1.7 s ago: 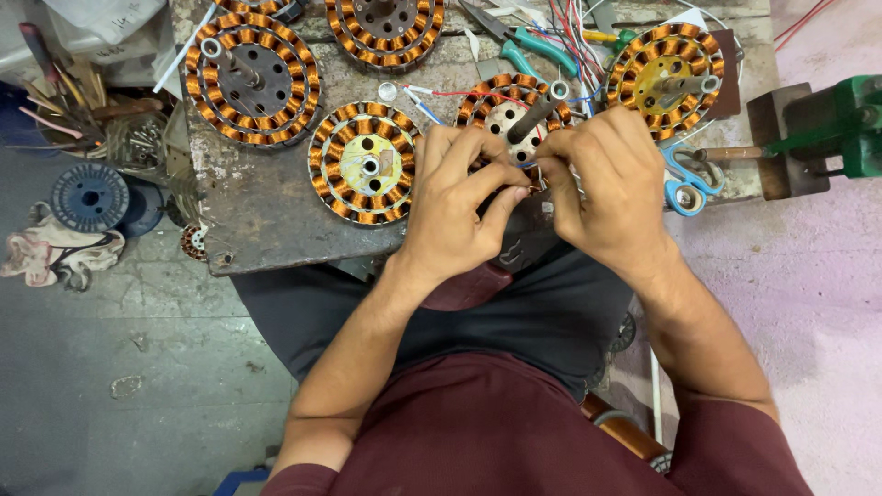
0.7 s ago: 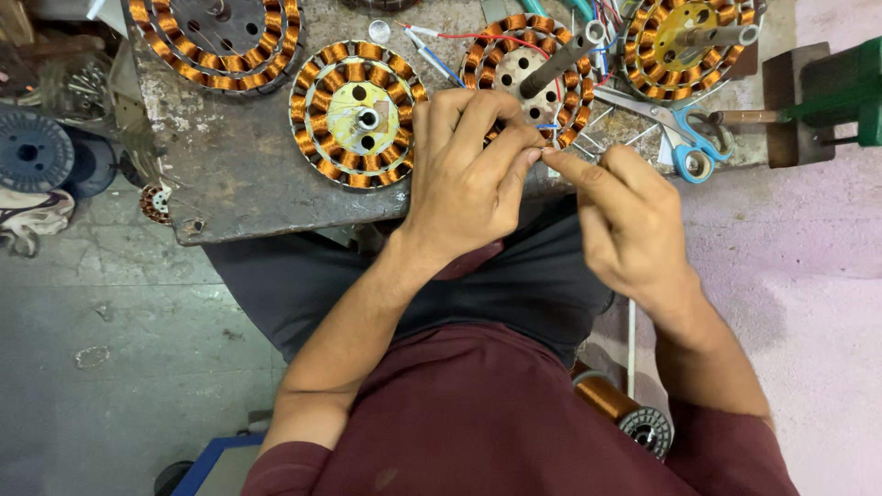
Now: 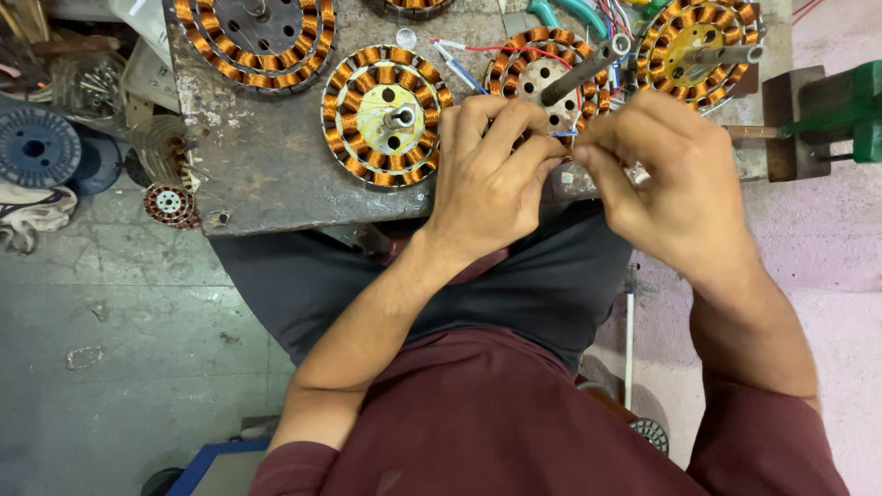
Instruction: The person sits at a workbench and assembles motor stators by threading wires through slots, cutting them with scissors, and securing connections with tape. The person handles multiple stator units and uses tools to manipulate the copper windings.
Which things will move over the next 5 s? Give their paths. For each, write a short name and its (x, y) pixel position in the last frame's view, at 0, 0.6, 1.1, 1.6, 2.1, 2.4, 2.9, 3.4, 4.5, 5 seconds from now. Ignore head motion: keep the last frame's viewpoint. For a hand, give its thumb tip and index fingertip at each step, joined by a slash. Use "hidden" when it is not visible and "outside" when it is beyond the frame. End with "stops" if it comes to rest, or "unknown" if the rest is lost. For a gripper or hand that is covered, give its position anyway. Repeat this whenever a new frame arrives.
right hand: (583, 154)/(588, 146) (574, 182)/(576, 175) (579, 170)/(587, 163) (580, 142)/(593, 141) (585, 138)/(593, 140) (580, 185)/(584, 178) (575, 180)/(582, 178) (577, 180)/(586, 173) (576, 185)/(583, 174) (580, 168)/(587, 165)

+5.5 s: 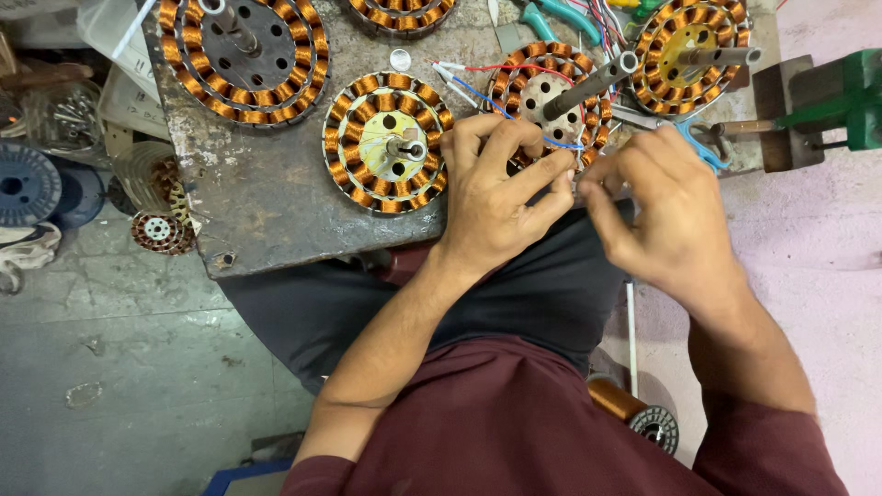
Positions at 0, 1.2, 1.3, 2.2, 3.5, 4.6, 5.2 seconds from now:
copper-wound stator with red and blue leads: (549, 105) (549, 103) (555, 105) (556, 99) (590, 104) (588, 104) (583, 99)
blue-handled scissors: (675, 135) (675, 135) (675, 135) (675, 135) (691, 131) (705, 278) (619, 275)
left hand: (565, 179)/(569, 162) (576, 178)/(575, 156) (574, 183)/(569, 166) (564, 174)/(571, 157) (571, 168)/(573, 156) (568, 161)/(565, 153) (561, 162)/(559, 153)
right hand: (586, 185)/(600, 184) (613, 166)/(625, 165) (614, 158)/(629, 160) (588, 191)/(597, 185) (719, 180)/(720, 137) (692, 344)/(660, 321) (652, 335)/(583, 347)

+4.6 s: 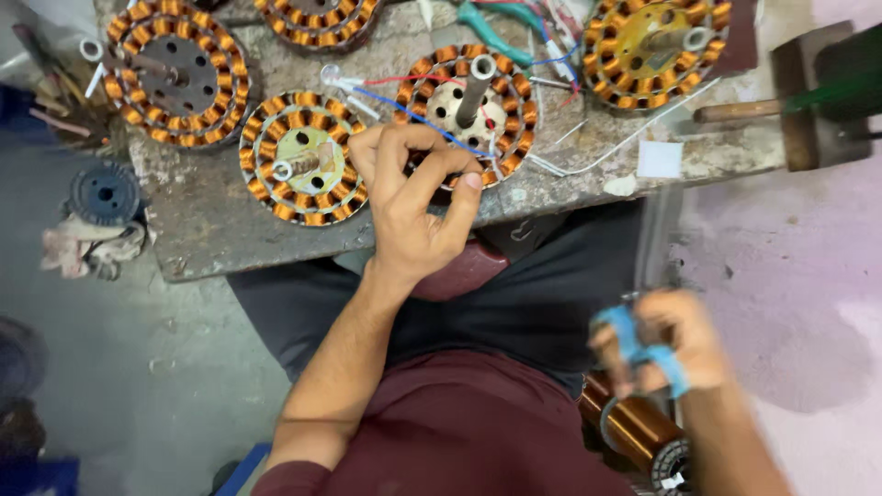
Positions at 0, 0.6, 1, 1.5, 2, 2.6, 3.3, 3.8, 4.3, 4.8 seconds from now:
copper-wound stator with red and blue leads: (466, 117) (465, 111) (466, 110) (463, 111) (446, 115) (443, 113) (427, 117) (434, 120) (430, 129) (464, 173)
blue-handled scissors: (645, 306) (514, 306) (515, 296) (620, 274) (659, 139) stops
left hand: (477, 174)/(472, 166) (473, 175)/(469, 166) (475, 175)/(469, 163) (471, 179)/(464, 169) (472, 180)/(469, 166) (471, 182)/(465, 170) (471, 180)/(462, 169) (472, 184)/(461, 169) (493, 154)/(448, 82) (442, 140)/(386, 101)
right hand: (652, 379)/(623, 349) (583, 367)/(514, 372) (588, 357)/(516, 363) (621, 351)/(595, 309) (650, 174)/(650, 163) (498, 177)/(486, 152) (509, 193)/(482, 173) (496, 193)/(483, 173) (514, 232)/(524, 230) (474, 294)/(478, 291)

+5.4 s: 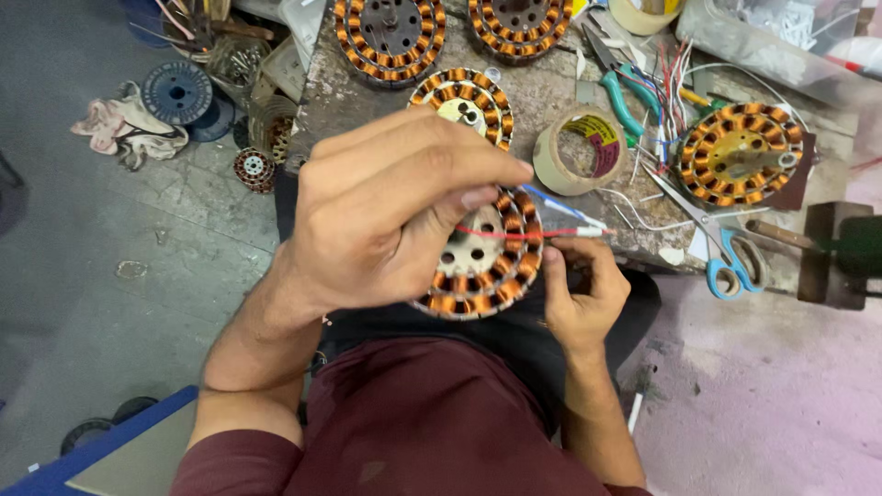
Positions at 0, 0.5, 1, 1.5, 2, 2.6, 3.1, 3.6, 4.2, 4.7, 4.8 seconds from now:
copper-wound stator with red and blue leads: (469, 248) (583, 162) (627, 141) (637, 136) (358, 203) (171, 265) (253, 312) (278, 359) (277, 375) hidden hidden
left hand: (500, 176)/(514, 158) (617, 95)/(640, 88) (652, 85)/(676, 80) (653, 90)/(680, 80) (245, 162)/(246, 165) (138, 269)/(126, 269) (252, 313)/(241, 302) (282, 357)/(279, 358) (317, 341)/(309, 341) (246, 133)/(229, 122) (363, 142)/(344, 96)
right hand: (551, 248)/(561, 244) (574, 251)/(586, 247) (603, 244)/(619, 238) (579, 243)/(592, 238) (565, 239)/(571, 233) (492, 251)/(498, 247) (288, 212)/(237, 160) (367, 192)/(323, 185) (334, 206)/(300, 187) (279, 230)/(259, 208) (338, 235)/(324, 221)

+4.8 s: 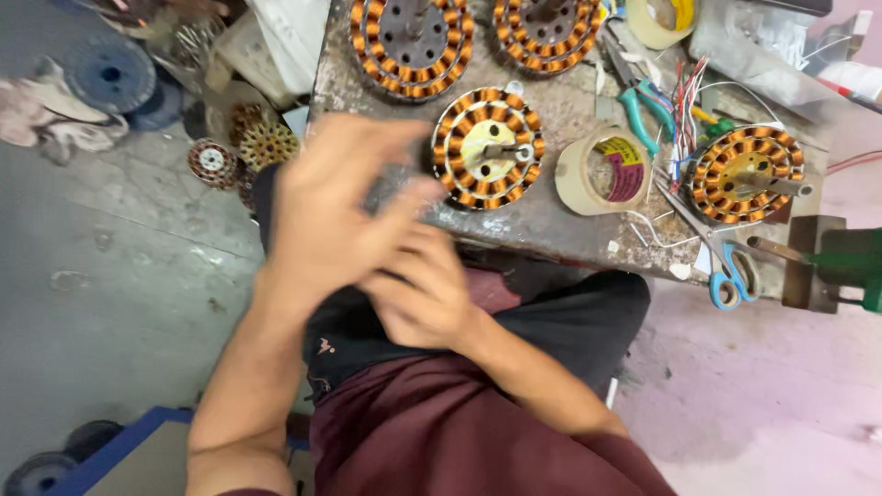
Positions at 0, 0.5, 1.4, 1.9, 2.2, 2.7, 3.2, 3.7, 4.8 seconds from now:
copper-wound stator with pale yellow hub: (488, 149) (529, 152) (628, 172) (620, 167) (631, 166) (653, 169) (652, 176) (614, 163) (596, 150)
left hand: (416, 183)/(398, 134) (608, 133)/(595, 104) (751, 157)/(726, 133) (641, 165)/(637, 154) (643, 210)/(653, 180) (700, 213)/(695, 197) (759, 158)/(767, 112) (582, 152)/(579, 128) (606, 171)/(593, 149)
right hand: (375, 275)/(368, 267) (600, 237)/(682, 204) (595, 219)/(709, 175) (635, 189)/(658, 183) (663, 216)/(681, 217) (719, 279)/(737, 278) (589, 213)/(734, 162) (619, 235)/(706, 94) (609, 197)/(635, 139)

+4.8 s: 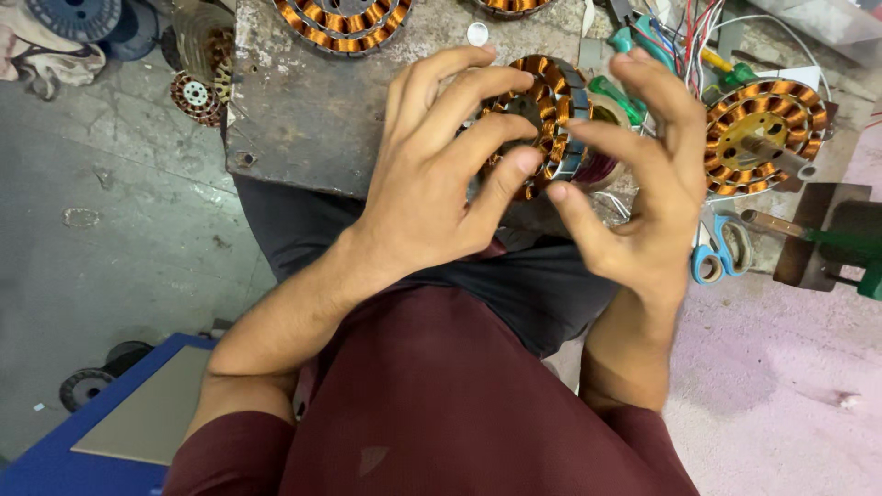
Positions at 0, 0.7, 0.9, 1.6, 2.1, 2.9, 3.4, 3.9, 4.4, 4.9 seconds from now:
copper-wound stator with pale yellow hub: (531, 127) (538, 127) (537, 128) (526, 136) (534, 134) (536, 128) (538, 128) (548, 129) (538, 126) (550, 122)
left hand: (529, 160)/(517, 131) (532, 157)/(507, 142) (518, 135)/(504, 133) (506, 88)/(483, 2) (556, 108)/(551, 90) (490, 117)/(493, 110) (503, 114)/(509, 107) (539, 115)/(544, 95) (526, 142)/(521, 118) (501, 135)/(496, 127)
right hand: (541, 183)/(570, 118) (587, 190)/(598, 182) (597, 196)/(617, 186) (548, 97)/(517, 42) (590, 85)/(607, 70) (665, 102)/(726, 91) (640, 107)/(690, 92) (581, 130)/(593, 102) (650, 131)/(657, 135) (691, 131)/(710, 112)

